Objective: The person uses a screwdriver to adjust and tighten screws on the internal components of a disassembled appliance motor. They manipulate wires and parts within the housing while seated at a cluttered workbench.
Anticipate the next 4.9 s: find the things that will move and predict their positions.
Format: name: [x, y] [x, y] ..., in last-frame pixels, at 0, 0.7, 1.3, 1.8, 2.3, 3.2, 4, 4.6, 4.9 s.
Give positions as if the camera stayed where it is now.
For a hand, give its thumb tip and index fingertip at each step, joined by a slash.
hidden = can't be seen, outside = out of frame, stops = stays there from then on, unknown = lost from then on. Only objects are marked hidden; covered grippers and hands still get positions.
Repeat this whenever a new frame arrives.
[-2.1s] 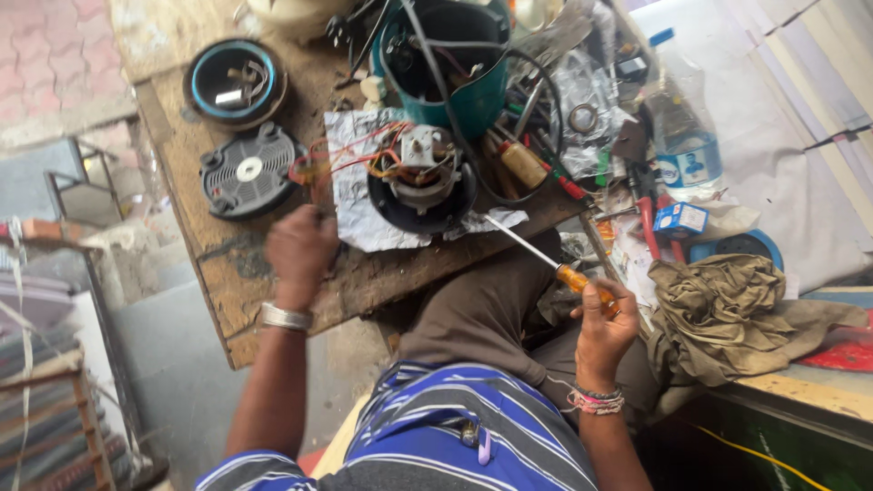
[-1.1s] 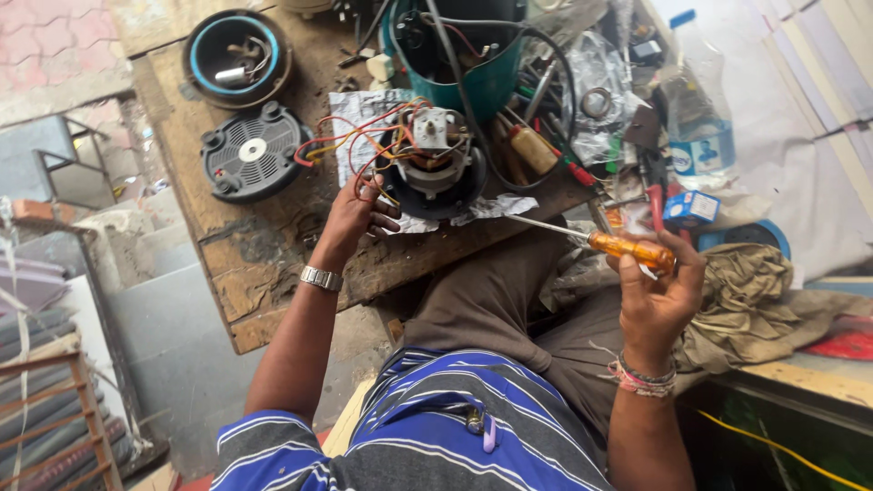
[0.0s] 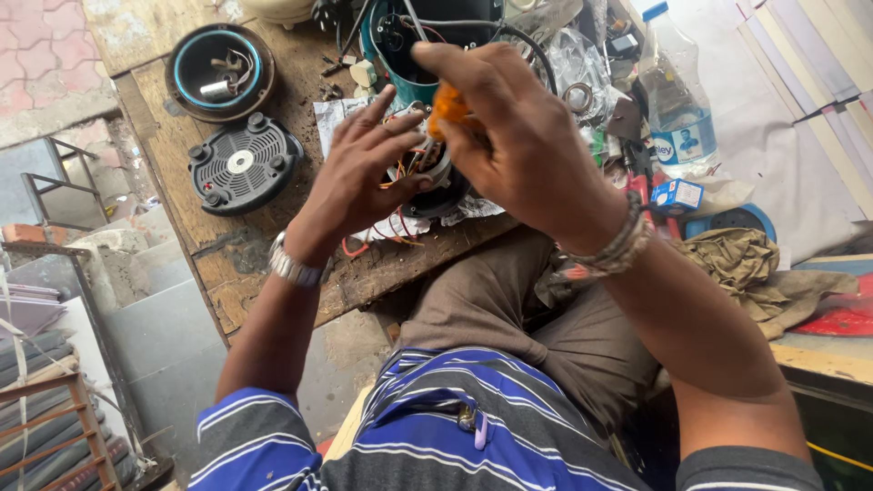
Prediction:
orange-handled screwdriver: [439, 120] [419, 114] [419, 115] hidden hidden hidden [389, 130] hidden hidden
electric motor with black base and wires: [428, 166] [432, 184] [436, 178] [413, 199] [429, 203] [450, 147] [422, 177] [417, 197] [417, 196]
left hand: [425, 185]/[421, 144] [430, 178]/[431, 158] [431, 180]/[421, 147] [422, 186]/[414, 150] [419, 195]/[413, 172] [413, 169]/[406, 145] [415, 190]/[400, 144] [409, 185]/[406, 155] [415, 181]/[408, 134]
right hand: [448, 122]/[434, 56] [417, 127]/[397, 63] [414, 122]/[385, 56] [381, 90]/[364, 87] [342, 143]/[374, 169] [368, 95]/[362, 112] [330, 79]/[344, 107] [301, 133]/[341, 97] [342, 154]/[340, 123]

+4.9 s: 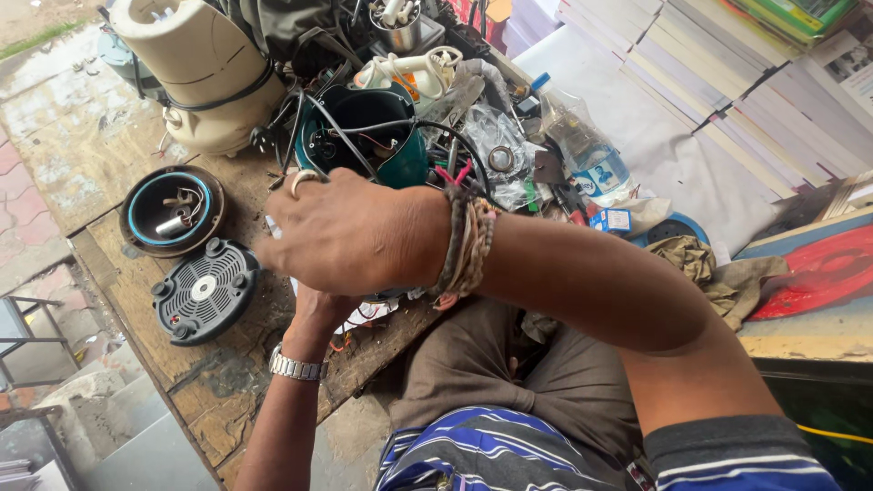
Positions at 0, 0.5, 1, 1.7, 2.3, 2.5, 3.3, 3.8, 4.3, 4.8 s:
orange-handled screwdriver: hidden hidden hidden hidden hidden hidden hidden hidden [378, 232] [488, 247]
electric motor with black base and wires: [378, 283] [376, 284] [382, 274] [374, 276] [382, 258] [376, 262] [360, 252] stops
left hand: [374, 269]/[357, 232] [373, 276]/[352, 241] [374, 272]/[350, 232] [373, 271]/[349, 232] [383, 278]/[371, 269] [377, 272]/[367, 268] [378, 270]/[366, 268] [378, 269]/[365, 269] [383, 270]/[375, 261] [370, 262]/[374, 269]
right hand: [295, 271]/[289, 245] [294, 245]/[290, 206] [310, 228]/[307, 202] [314, 224]/[301, 198] [305, 203]/[309, 183] [303, 220]/[320, 187] [307, 239]/[296, 184] [333, 222]/[333, 195] [390, 215]/[383, 222] [518, 253]/[515, 240]

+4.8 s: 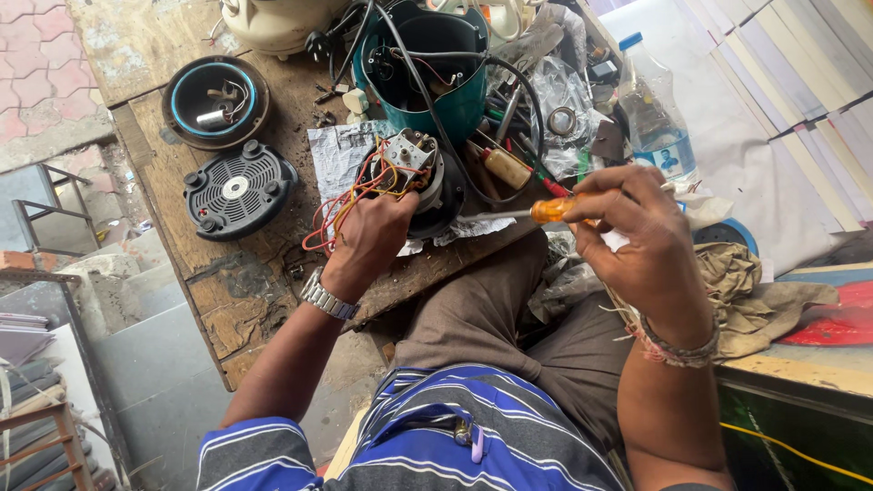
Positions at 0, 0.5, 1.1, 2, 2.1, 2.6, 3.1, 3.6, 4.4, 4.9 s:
orange-handled screwdriver: [540, 211] [546, 225] [567, 220] [361, 111] [350, 113] [338, 112] [343, 111] [338, 117] [347, 133] [353, 143]
electric motor with black base and wires: [413, 175] [413, 175] [413, 175] [400, 184] [399, 186] [404, 184] [407, 184] [405, 187] [387, 190] [381, 191]
left hand: [401, 203]/[404, 211] [372, 287]/[370, 280] [331, 209]/[331, 205] [374, 182]/[379, 165] [376, 180]/[380, 163] [381, 175]/[379, 163] [379, 174]/[379, 165] [375, 176]/[372, 172] [446, 177]/[439, 165] [447, 195]/[437, 178]
right hand: [571, 225]/[574, 210] [576, 237]/[582, 222] [585, 223]/[617, 191] [376, 104]/[354, 49] [366, 101]/[335, 47] [357, 93]/[300, 57] [332, 87]/[313, 53] [320, 89]/[304, 60] [332, 53]/[339, 102] [345, 40]/[340, 77]

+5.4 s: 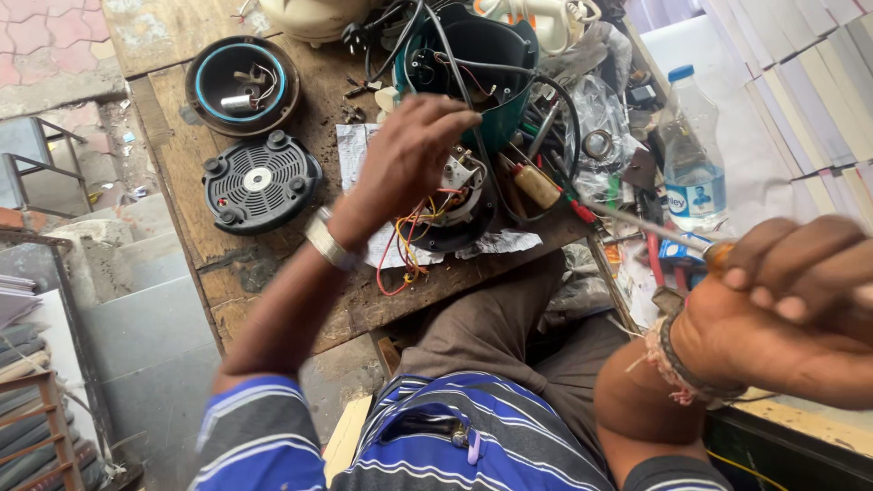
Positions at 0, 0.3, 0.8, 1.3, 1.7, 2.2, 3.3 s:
orange-handled screwdriver: [689, 243] [605, 281] [601, 277] [570, 180] [521, 130] [520, 118] [514, 124]
electric motor with black base and wires: [450, 198] [450, 198] [440, 190] [451, 198] [446, 196] [446, 198] [444, 179]
left hand: [467, 158]/[485, 124] [447, 172]/[501, 162] [444, 190]/[422, 147] [500, 170]/[487, 126] [486, 169]/[491, 151] [486, 167]/[487, 156] [497, 160]/[496, 148]
right hand: outside/[813, 289] [725, 242]/[697, 259] [691, 225]/[678, 239] [657, 135]/[624, 135] [529, 84]/[528, 71] [507, 70]/[517, 52] [557, 29]/[533, 86]

